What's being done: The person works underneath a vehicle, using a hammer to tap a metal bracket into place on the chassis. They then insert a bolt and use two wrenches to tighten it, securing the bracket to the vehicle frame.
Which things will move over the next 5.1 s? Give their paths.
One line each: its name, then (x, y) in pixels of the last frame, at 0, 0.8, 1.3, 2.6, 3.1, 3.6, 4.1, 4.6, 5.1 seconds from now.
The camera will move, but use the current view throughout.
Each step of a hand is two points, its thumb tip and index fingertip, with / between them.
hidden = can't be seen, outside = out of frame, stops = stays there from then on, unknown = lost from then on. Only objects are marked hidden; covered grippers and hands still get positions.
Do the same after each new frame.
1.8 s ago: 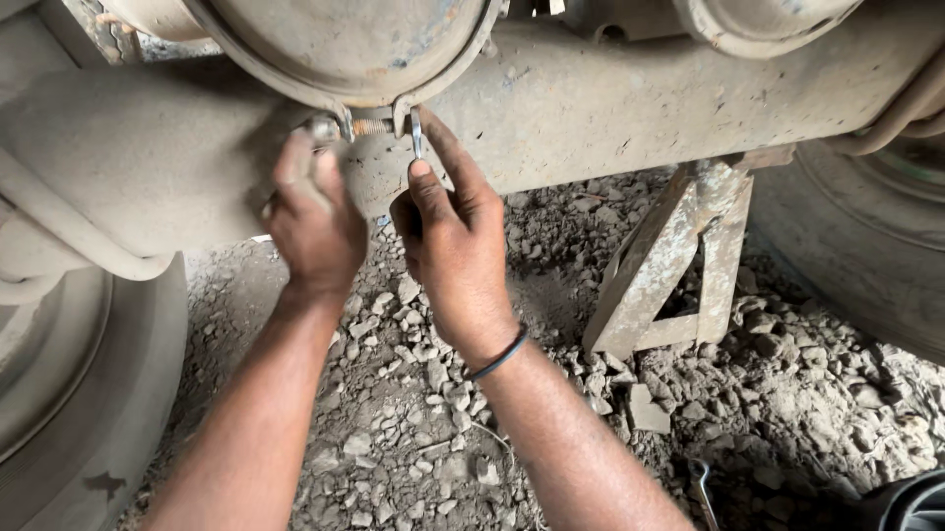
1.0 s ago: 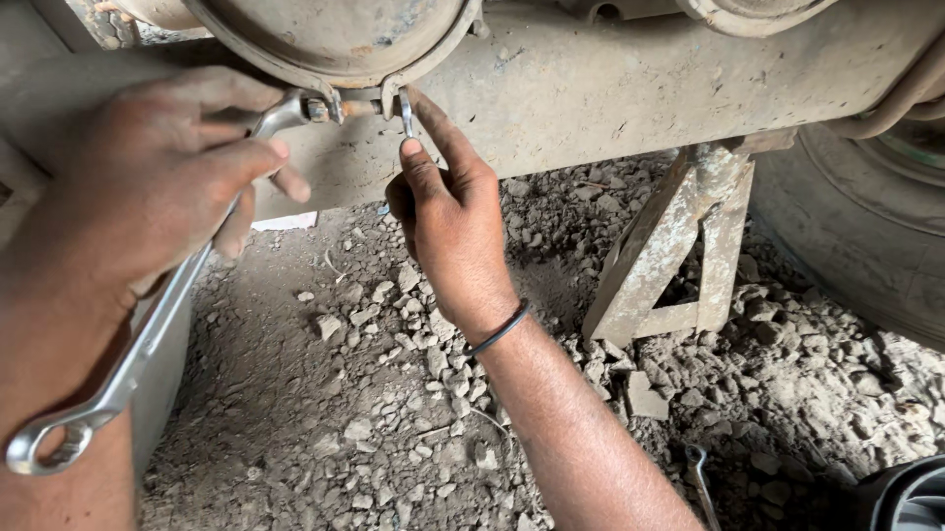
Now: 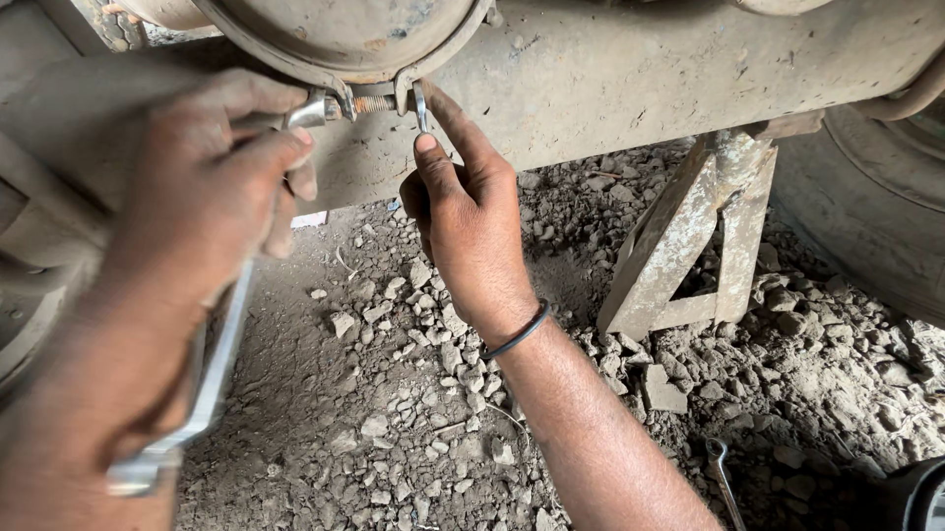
long offset ring wrench: (239, 288) (329, 274) (302, 169) (291, 278) (309, 294) (340, 199) (319, 235) (193, 251) (318, 282)
left hand: (305, 134)/(314, 117) (324, 153)/(316, 127) (311, 146)/(300, 121) (321, 130)/(319, 117) (322, 147)/(317, 118) (331, 145)/(310, 121) (298, 178)/(276, 144) (289, 140)/(294, 128) (316, 150)/(313, 114)

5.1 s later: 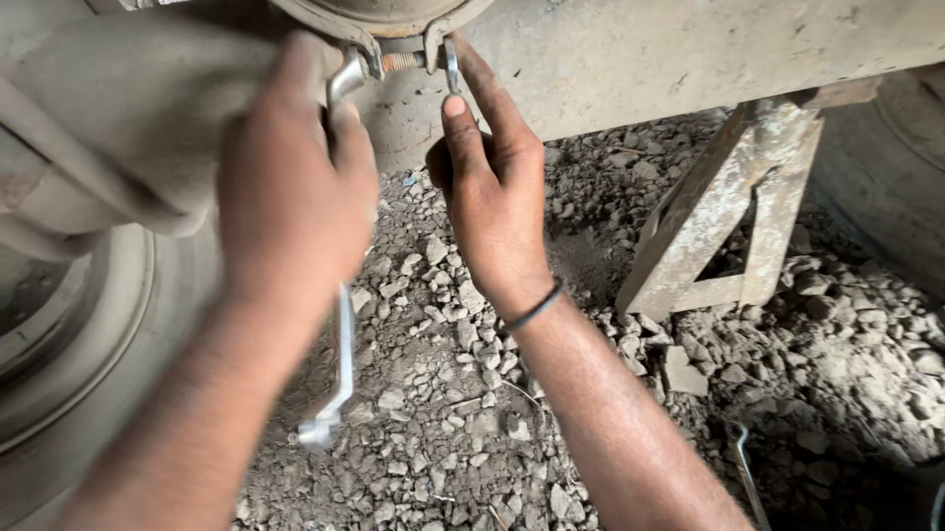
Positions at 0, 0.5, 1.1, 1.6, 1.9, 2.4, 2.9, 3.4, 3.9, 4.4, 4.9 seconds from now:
long offset ring wrench: (343, 251) (347, 111) (249, 253) (304, 252) (350, 142) (286, 133) (253, 234) (319, 257) (349, 108) (299, 242) (320, 254)
left hand: (341, 111)/(338, 71) (336, 104)/(329, 86) (324, 134)/(334, 98) (338, 104)/(335, 77) (357, 115)/(337, 80) (291, 113)/(269, 78) (326, 121)/(335, 92) (336, 110)/(338, 85) (345, 91)/(330, 62) (333, 102)/(334, 65) (347, 93)/(350, 80)

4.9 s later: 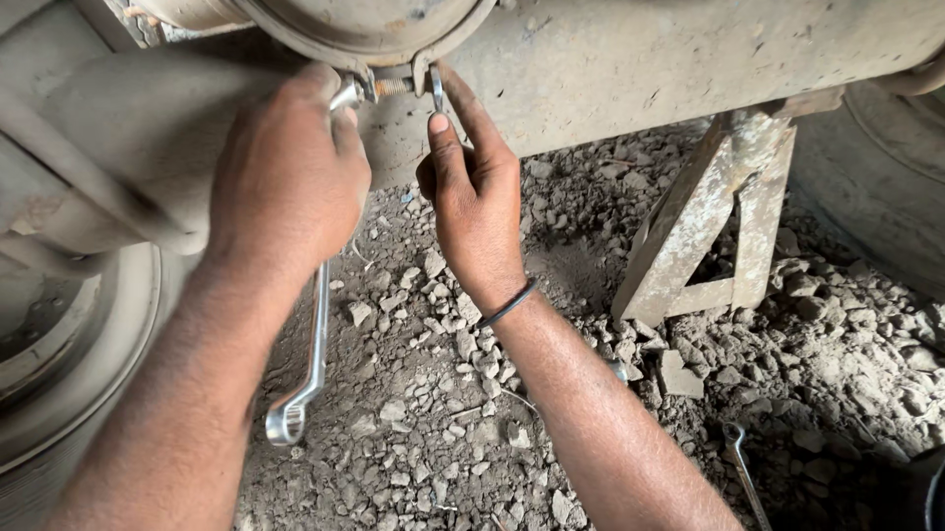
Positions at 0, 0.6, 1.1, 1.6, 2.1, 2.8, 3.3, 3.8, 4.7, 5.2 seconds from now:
long offset ring wrench: (323, 265) (352, 117) (323, 121) (297, 244) (360, 237) (310, 152) (276, 228) (317, 234) (324, 233) (285, 247)
left hand: (346, 117)/(349, 105) (354, 105)/(350, 85) (318, 111)/(304, 91) (338, 121)/(338, 102) (352, 118)/(352, 108) (298, 115)/(302, 96) (237, 117)/(332, 109) (294, 131)/(313, 105) (327, 138)/(325, 111) (309, 91)/(337, 104)

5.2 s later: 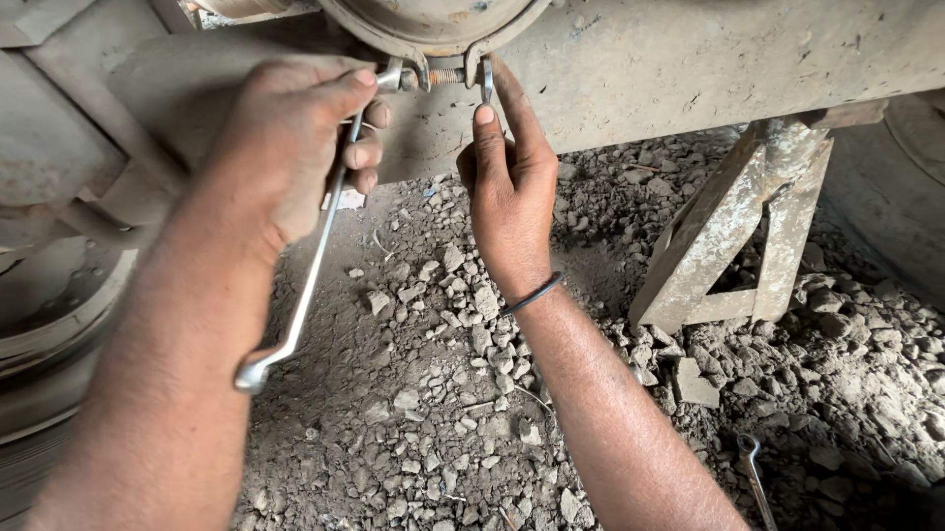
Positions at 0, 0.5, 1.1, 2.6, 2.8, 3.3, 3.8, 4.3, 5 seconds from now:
long offset ring wrench: (326, 229) (377, 237) (396, 250) (398, 126) (398, 111) (398, 117) (401, 226) (347, 231) (397, 222)
left hand: (361, 78)/(385, 93) (394, 86)/(411, 93) (398, 100)/(409, 87) (395, 107)/(389, 90) (394, 99)/(389, 86) (390, 99)/(375, 73) (397, 102)/(397, 100) (398, 103)/(389, 95) (400, 121)/(383, 99)

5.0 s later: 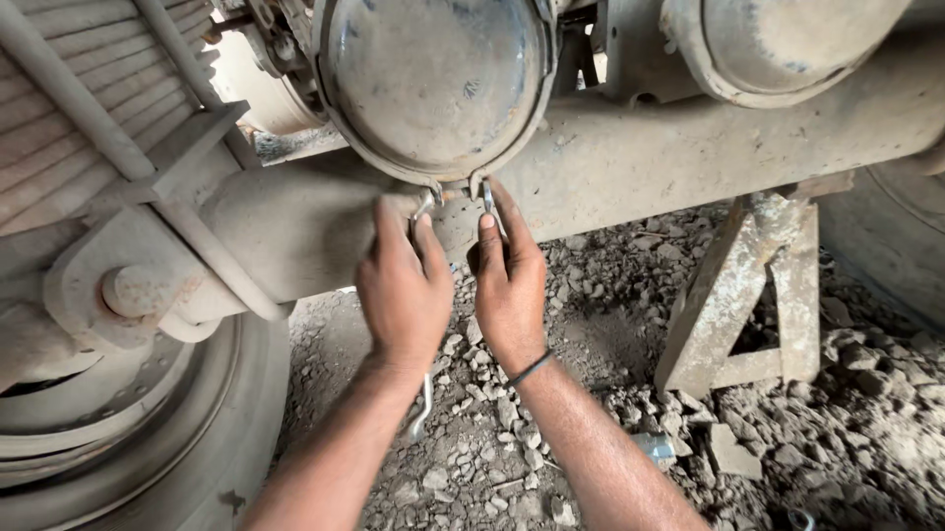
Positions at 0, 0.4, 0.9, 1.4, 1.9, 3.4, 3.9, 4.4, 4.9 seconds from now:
long offset ring wrench: (422, 310) (425, 218) (404, 307) (377, 325) (405, 331) (415, 216) (375, 306) (398, 319) (397, 328)
left hand: (423, 227)/(409, 211) (419, 210)/(410, 201) (407, 210)/(414, 195) (416, 221)/(418, 217) (431, 203)/(421, 212) (416, 207)/(403, 205) (400, 212)/(391, 201) (422, 200)/(412, 210) (417, 238)/(404, 226)

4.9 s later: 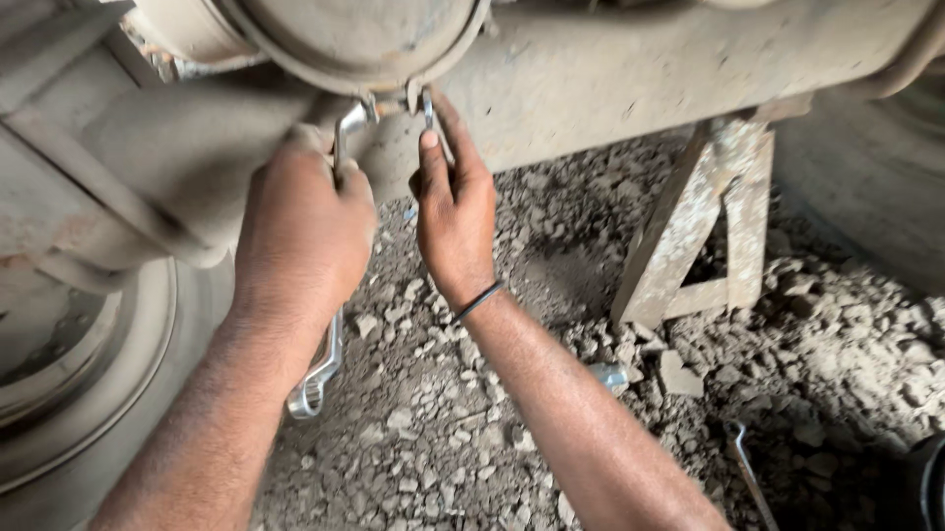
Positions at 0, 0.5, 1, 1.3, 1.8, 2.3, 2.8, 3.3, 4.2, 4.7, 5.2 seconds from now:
long offset ring wrench: (337, 265) (357, 206) (345, 165) (321, 188) (310, 271) (358, 249) (323, 154) (317, 269) (354, 163) (307, 233) (306, 265)
left hand: (351, 162)/(337, 149) (358, 178)/(342, 170) (354, 165)/(344, 162) (327, 173)/(318, 159) (347, 176)/(344, 188) (359, 186)/(361, 198) (329, 168)/(325, 164) (337, 186)/(339, 185) (361, 156)/(360, 156) (321, 187)/(320, 179) (339, 187)/(333, 198)
right hand: (422, 133)/(434, 91) (426, 147)/(445, 102) (427, 141)/(435, 98) (423, 140)/(438, 91) (428, 137)/(445, 90) (425, 138)/(441, 92) (424, 140)/(441, 91) (424, 139)/(439, 91) (429, 147)/(445, 106) (422, 136)/(439, 89) (430, 136)/(443, 87)

